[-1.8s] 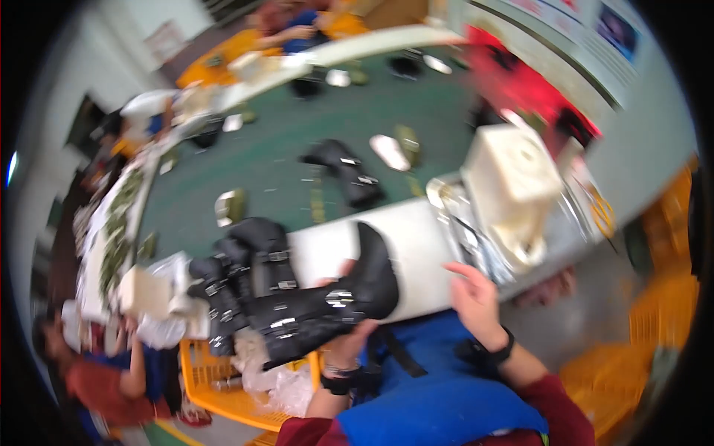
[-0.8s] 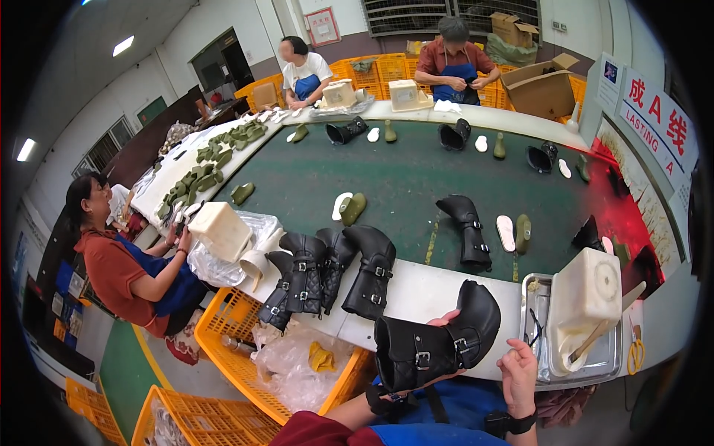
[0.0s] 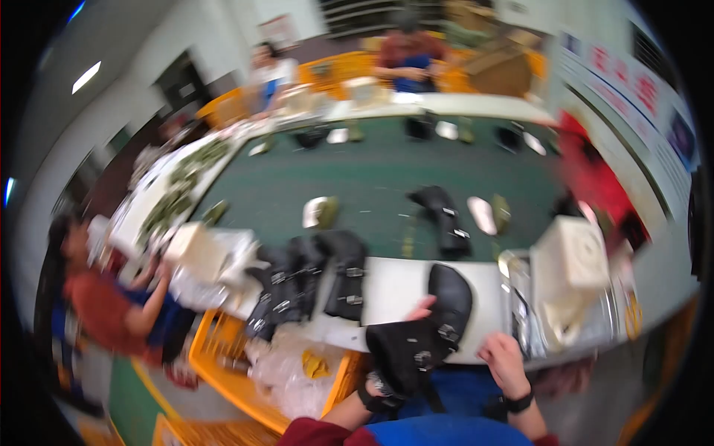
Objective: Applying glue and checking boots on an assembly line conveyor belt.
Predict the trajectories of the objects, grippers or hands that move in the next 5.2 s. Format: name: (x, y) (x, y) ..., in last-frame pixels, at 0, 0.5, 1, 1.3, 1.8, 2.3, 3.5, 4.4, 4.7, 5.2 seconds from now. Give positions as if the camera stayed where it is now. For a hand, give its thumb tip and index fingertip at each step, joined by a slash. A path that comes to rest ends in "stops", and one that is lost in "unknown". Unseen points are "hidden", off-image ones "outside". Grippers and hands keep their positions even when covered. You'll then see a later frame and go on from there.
black buckled boot upper: (424, 338) (438, 312) (445, 313) (465, 307) (482, 288) (481, 289) (476, 284) (467, 281) (462, 287) (405, 268)
left hand: (443, 357)/(427, 313) (453, 308)/(443, 261) (456, 301)/(448, 256) (465, 315)/(461, 273) (472, 334)/(469, 294) (471, 336)/(465, 295) (468, 339)/(468, 304) (444, 356)/(444, 340) (439, 352)/(437, 342) (385, 325)/(384, 311)
right hand: (487, 337)/(486, 351) (461, 337)/(454, 357) (461, 337)/(455, 363) (459, 335)/(448, 346) (468, 329)/(465, 357) (471, 328)/(459, 352) (454, 343)/(453, 313) (467, 334)/(489, 299) (460, 344)/(487, 303) (450, 357)/(454, 336)

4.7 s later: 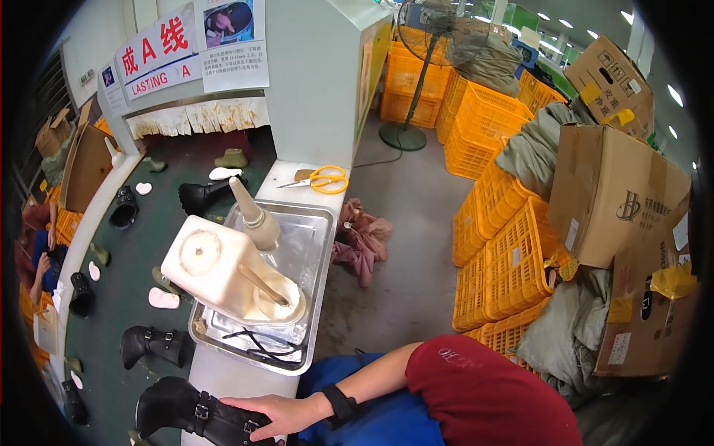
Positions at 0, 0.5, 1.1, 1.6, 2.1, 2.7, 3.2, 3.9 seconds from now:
black buckled boot upper: (201, 415) (186, 445) hidden hidden outside outside stops
left hand: outside/(259, 444) outside unknown
right hand: (257, 438)/(220, 397) (279, 432)/(257, 423) (282, 426)/(266, 422) (286, 421)/(272, 417) (280, 420)/(267, 415) (290, 429)/(272, 427) (300, 429)/(282, 427) outside

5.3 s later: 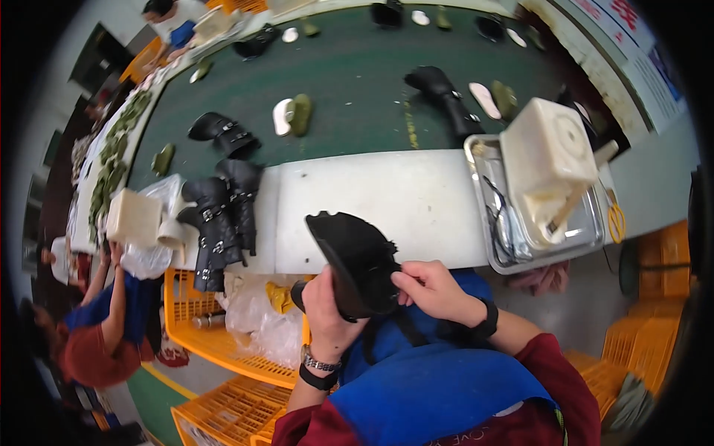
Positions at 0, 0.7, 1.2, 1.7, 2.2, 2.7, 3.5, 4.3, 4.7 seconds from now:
black buckled boot upper: (351, 265) (364, 234) (418, 236) (427, 223) (441, 240) (461, 274) (451, 253) (462, 241) (461, 255)
wooden glue brush: (564, 210) (564, 210) (564, 210) (586, 217) (595, 232) (608, 235) (597, 239) (603, 211) (587, 207)
left hand: (371, 301)/(328, 267) (402, 286)/(374, 239) (438, 284)/(445, 235) (439, 215)/(468, 202) (457, 267)/(472, 232) (480, 285)/(491, 261) (463, 289)/(470, 249) (477, 272)/(490, 215) (473, 286)/(491, 226)
right hand: (395, 277)/(402, 293) (578, 258)/(568, 258) (562, 221)/(569, 206) (579, 213)/(575, 215) (588, 228)/(586, 229) (598, 236)/(588, 228) (579, 241)/(579, 233) (591, 206)/(581, 206) (575, 203)/(566, 208)

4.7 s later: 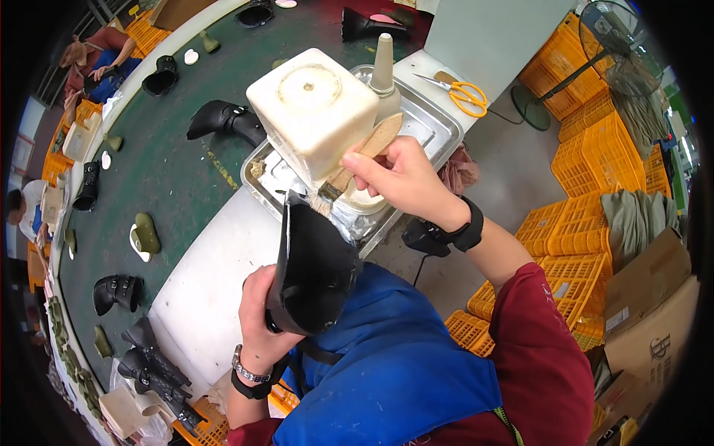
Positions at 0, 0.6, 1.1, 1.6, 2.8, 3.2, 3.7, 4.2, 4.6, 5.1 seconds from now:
black buckled boot upper: (309, 273) (276, 254) (286, 261) (262, 257) (248, 256) (226, 249) (229, 271) (292, 299) (334, 303) (331, 301)
wooden glue brush: (358, 159) (358, 186) (352, 181) (349, 210) (337, 237) (383, 176) (394, 170) (413, 152) (342, 214) (353, 227)
left hand: (314, 314)/(276, 264) (285, 292)/(256, 249) (298, 299)/(268, 257) (279, 287)/(250, 252) (261, 281)/(236, 261) (259, 290)/(198, 265) (206, 291)/(219, 256) (254, 311)/(268, 265) (301, 320)/(314, 274) (296, 322)/(304, 273)
right hand: (348, 162)/(348, 170) (356, 172)/(350, 184) (337, 184)/(339, 185) (339, 213)/(337, 215) (326, 245)/(326, 245) (376, 173)/(370, 174) (385, 171)/(387, 170) (404, 146)/(402, 154) (327, 227)/(316, 220) (343, 244)/(344, 235)

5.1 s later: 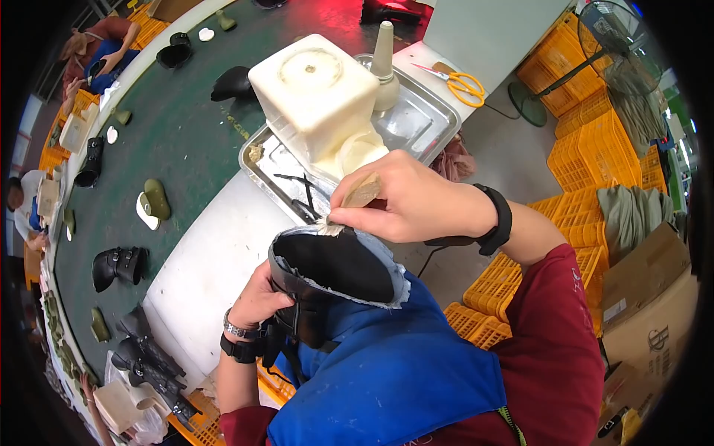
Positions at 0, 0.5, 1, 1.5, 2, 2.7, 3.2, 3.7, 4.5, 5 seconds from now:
black buckled boot upper: (329, 281) (326, 278) (329, 281) (242, 234) (229, 245) (166, 297) (170, 333) (169, 351) (185, 312) (176, 324)
wooden glue brush: (354, 201) (370, 191) (348, 192) (417, 134) (332, 231) (364, 142) stops
left hand: (294, 302)/(302, 254) (296, 301)/(300, 255) (300, 306)/(300, 258) (243, 286)/(203, 258) (230, 278)/(203, 266) (175, 327)/(155, 306) (195, 346)/(176, 332) (190, 362)/(173, 355) (236, 320)/(219, 307) (210, 322)/(200, 312)
right hand: (344, 217)/(345, 209) (366, 210)/(370, 203) (335, 211)/(338, 206) (420, 118)/(401, 125) (323, 238)/(318, 237) (381, 159)/(382, 150) (296, 310)/(284, 304) (237, 360)/(193, 334) (236, 331)/(207, 296) (238, 333)/(210, 304)

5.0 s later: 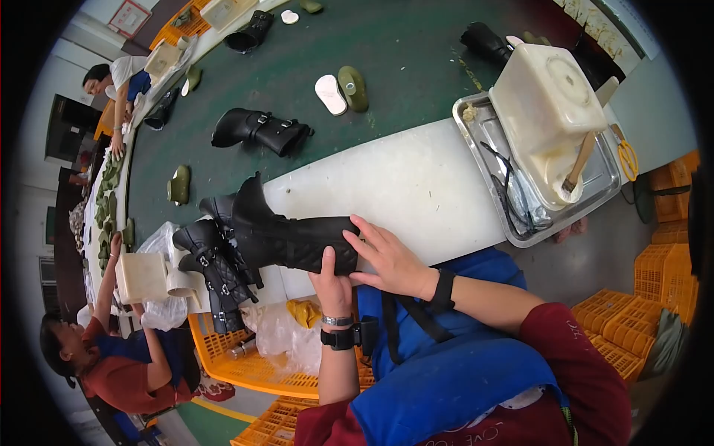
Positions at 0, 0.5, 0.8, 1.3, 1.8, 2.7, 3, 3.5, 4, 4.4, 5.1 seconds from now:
black buckled boot upper: (288, 234) (294, 233) (299, 232) (303, 230) (320, 223) (324, 212) (325, 211) (326, 211) (325, 214) stops
left hand: (331, 250)/(320, 234) (330, 248)/(325, 233) (335, 250)/(325, 234) (337, 249)/(331, 235) (348, 241)/(349, 235) (359, 228)/(354, 219) (359, 229)/(354, 220) (363, 230)/(356, 221) (363, 235)/(359, 226) (363, 237)/(360, 228) (361, 238)/(359, 233)
right hand: (357, 275)/(350, 232) (361, 266)/(353, 235) (379, 232)/(371, 224) (382, 231)/(374, 226) (397, 213)/(387, 209) (407, 196)/(397, 186) (408, 199)/(397, 185) (408, 198)/(407, 212) (403, 208)/(416, 232) (403, 206)/(400, 226) (400, 211)/(389, 209)

